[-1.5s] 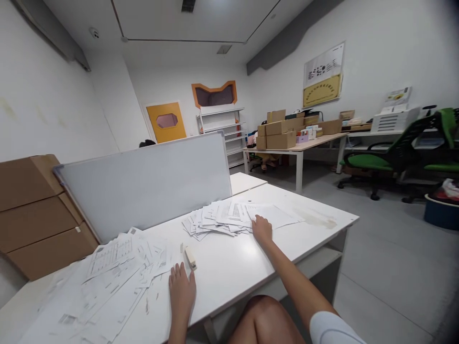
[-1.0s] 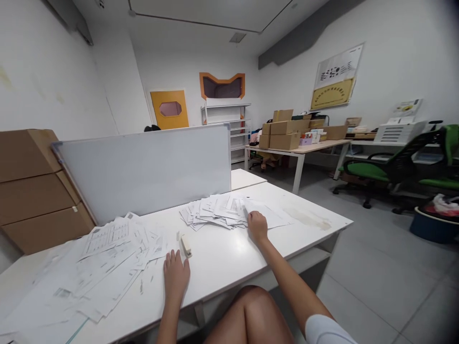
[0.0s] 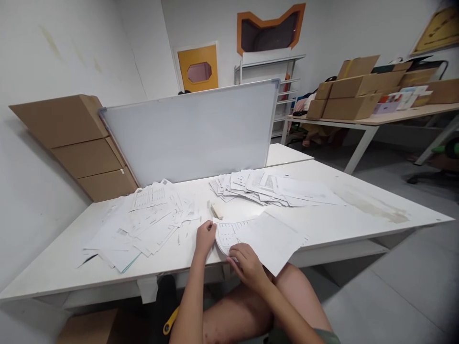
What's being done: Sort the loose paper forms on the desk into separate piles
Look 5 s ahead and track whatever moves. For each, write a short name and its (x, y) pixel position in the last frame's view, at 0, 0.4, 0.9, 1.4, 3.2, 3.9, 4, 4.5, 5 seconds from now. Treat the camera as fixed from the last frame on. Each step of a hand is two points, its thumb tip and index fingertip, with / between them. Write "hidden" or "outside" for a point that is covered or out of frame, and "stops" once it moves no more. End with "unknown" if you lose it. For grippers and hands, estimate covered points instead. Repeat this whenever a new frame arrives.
form with printed tables: (233, 236) (240, 241) (244, 243) (244, 243) (256, 234) (239, 215) (238, 210) (239, 208) (241, 208)
faintly printed white sheets: (273, 241) (298, 245) (289, 195) (297, 220) (282, 200) stops
left hand: (215, 224)/(214, 231) (215, 224)/(211, 232) (215, 225)/(208, 232) (215, 225)/(208, 231) (221, 223)/(222, 228) (217, 222)/(210, 213) (217, 220)/(207, 208) (216, 220)/(216, 223) (220, 221)/(215, 229)
right hand: (231, 256)/(228, 256) (285, 263)/(271, 246) (292, 200)/(288, 190) (281, 211)/(279, 207) (224, 260)/(222, 248) (264, 202)/(263, 198) (267, 203)/(268, 200) (263, 206)/(263, 203) (267, 206)/(265, 203)

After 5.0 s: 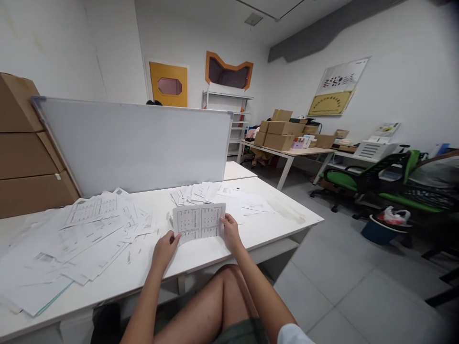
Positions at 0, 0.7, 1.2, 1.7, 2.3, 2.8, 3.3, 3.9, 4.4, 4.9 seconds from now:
form with printed tables: (199, 221) (202, 222) (202, 223) (200, 238) (195, 228) (205, 240) (207, 242) (206, 239) stops
left hand: (179, 235)/(173, 244) (180, 239)/(179, 246) (179, 239)/(180, 244) (176, 244)/(181, 239) (176, 238)/(176, 238) (174, 238)/(172, 228) (174, 235)/(178, 237) (177, 239)/(180, 227) (176, 243)/(185, 230) (177, 242)/(186, 230)
right hand: (221, 218)/(220, 215) (221, 221)/(219, 216) (223, 225)/(220, 220) (222, 223)/(221, 224) (217, 221)/(217, 222) (222, 229)/(224, 230) stops

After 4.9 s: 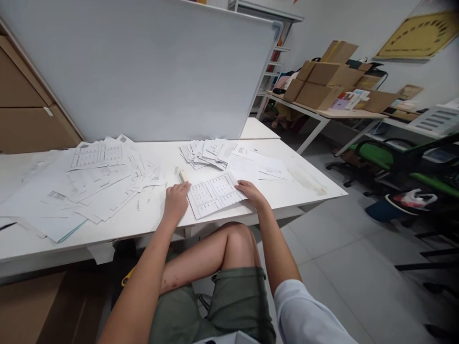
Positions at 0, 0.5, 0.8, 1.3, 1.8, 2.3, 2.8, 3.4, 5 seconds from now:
form with printed tables: (214, 194) (213, 193) (213, 193) (213, 193) (213, 195) (212, 193) (234, 175) (104, 173) (126, 174)
left hand: (182, 196)/(191, 186) (182, 194)/(190, 185) (182, 194)/(190, 184) (182, 194)/(190, 184) (181, 194)/(190, 185) (181, 194)/(189, 182) (183, 193)/(186, 178) (186, 190)/(182, 177) (187, 188)/(182, 179)
right hand: (235, 186)/(236, 187) (234, 186)/(234, 187) (234, 185)/(234, 187) (234, 185)/(234, 187) (234, 186)/(234, 187) (234, 185)/(233, 187) (254, 184)/(252, 186) (134, 165)/(130, 165) (139, 190)/(145, 176)

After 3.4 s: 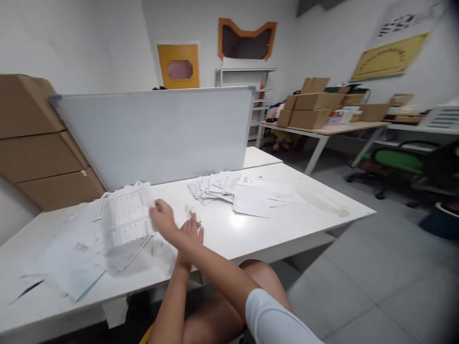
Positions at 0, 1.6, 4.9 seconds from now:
form with printed tables: (129, 220) (147, 216) (145, 218)
small cream stapler: (193, 212) (198, 215) (202, 231)
right hand: (153, 209)/(150, 209) (157, 231)/(162, 216) (156, 234)/(159, 219)

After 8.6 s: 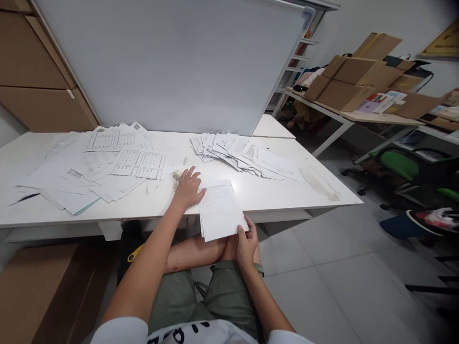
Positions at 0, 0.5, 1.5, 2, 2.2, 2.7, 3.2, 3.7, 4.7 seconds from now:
faintly printed white sheets: (221, 209) (222, 210) (220, 209) (221, 210) (222, 210) (219, 214) (218, 214) (215, 216) (208, 214)
small cream stapler: (176, 175) (176, 175) (176, 175) (181, 178) (182, 180) (186, 183) (185, 178) stops
left hand: (205, 189)/(202, 187) (206, 190)/(201, 186) (203, 188)/(201, 185) (194, 180)/(195, 174) (183, 175)/(188, 173) (185, 174)/(189, 171) (189, 175)/(191, 172) (189, 175)/(192, 174) (189, 177)/(192, 176)
right hand: (240, 226)/(245, 216) (241, 226)/(246, 216) (243, 222)/(240, 215) (220, 228)/(220, 227) (223, 229)/(223, 226) (220, 233)/(221, 231) (219, 235)/(221, 229) (217, 237)/(218, 232) (210, 232)/(212, 228)

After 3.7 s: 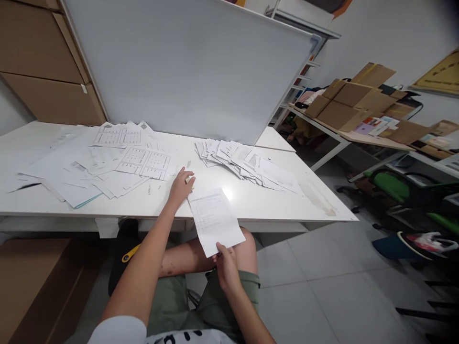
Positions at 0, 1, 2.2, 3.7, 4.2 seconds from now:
faintly printed white sheets: (216, 221) (209, 218) (206, 210) (166, 121) (143, 165)
left hand: (193, 178)/(196, 177) (193, 179)/(196, 179) (195, 181)/(197, 185) (199, 188)/(198, 180) (197, 182)/(195, 171)
right hand: (217, 242)/(218, 237) (210, 237)/(212, 233) (201, 239)/(200, 242) (165, 167)/(158, 161) (167, 165)/(164, 158)

